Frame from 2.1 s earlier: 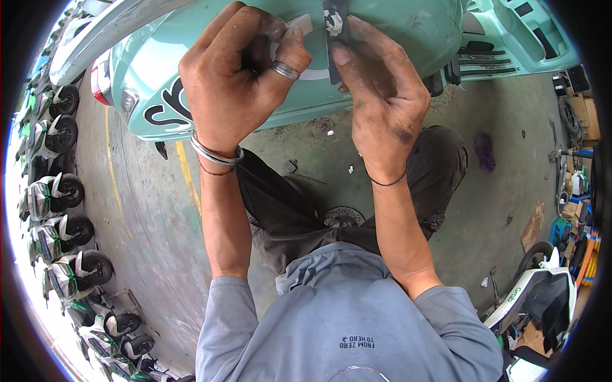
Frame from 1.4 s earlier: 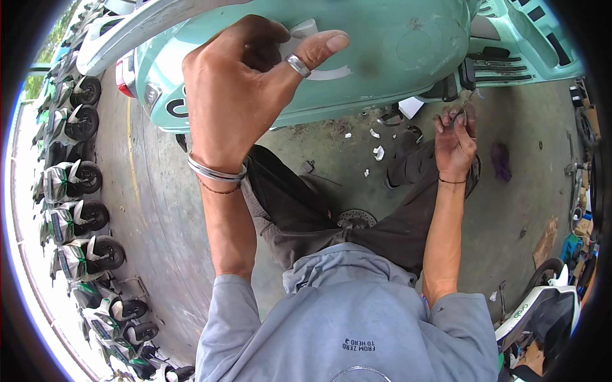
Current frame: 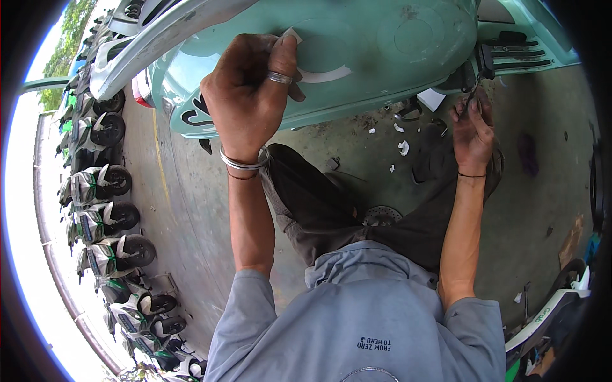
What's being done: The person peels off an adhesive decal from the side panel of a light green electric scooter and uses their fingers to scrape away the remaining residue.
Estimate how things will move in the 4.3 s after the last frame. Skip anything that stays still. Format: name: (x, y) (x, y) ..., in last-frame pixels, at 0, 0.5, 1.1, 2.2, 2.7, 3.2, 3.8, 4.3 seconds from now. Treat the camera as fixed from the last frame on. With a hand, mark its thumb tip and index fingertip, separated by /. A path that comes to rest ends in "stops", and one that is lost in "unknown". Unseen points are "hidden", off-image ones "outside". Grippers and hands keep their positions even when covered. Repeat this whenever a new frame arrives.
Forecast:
left hand: (296, 42)/(289, 50) (292, 43)/(284, 50) (289, 46)/(281, 53) (288, 54)/(279, 64) (287, 55)/(279, 65) (286, 59)/(278, 69) (285, 60)/(279, 71) unknown

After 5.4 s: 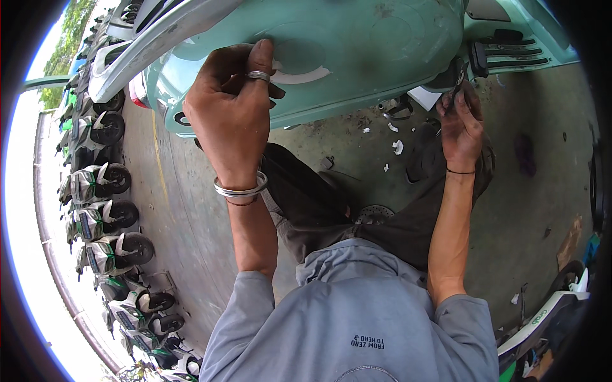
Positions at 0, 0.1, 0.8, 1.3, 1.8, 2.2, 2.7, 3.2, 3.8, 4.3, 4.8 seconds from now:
dark metal scraper blade: (458, 85) (459, 84) (453, 85) (451, 86) (449, 88) (448, 89) (450, 88) (450, 88) (442, 89) stops
left hand: (270, 43)/(263, 57) (268, 44)/(264, 57) (259, 61)/(261, 66) (277, 49)/(270, 56) (270, 60)/(262, 65) (267, 60)/(259, 64) (267, 63)/(260, 67) (267, 67)/(259, 70) stops
right hand: (462, 98)/(459, 81) (462, 97)/(458, 80) (458, 97)/(455, 80) (456, 96)/(453, 79) (455, 96)/(452, 79) (455, 96)/(452, 79) (456, 96)/(454, 80) (455, 97)/(454, 81) (448, 97)/(448, 82) stops

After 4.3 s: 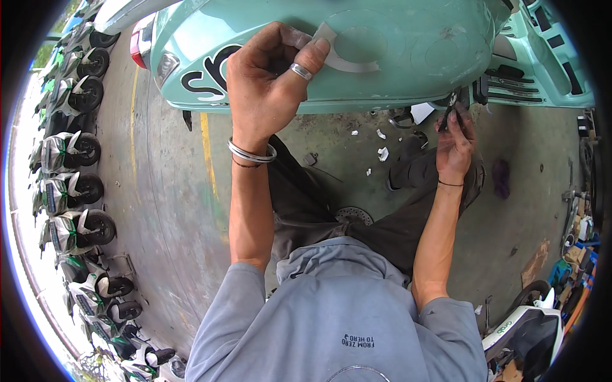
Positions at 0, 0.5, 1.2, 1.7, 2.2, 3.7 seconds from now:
left hand: (325, 46)/(311, 48) (324, 49)/(310, 50) (322, 52)/(308, 55) (321, 54)/(310, 58) (319, 57)/(308, 60) (334, 65)/(339, 74)

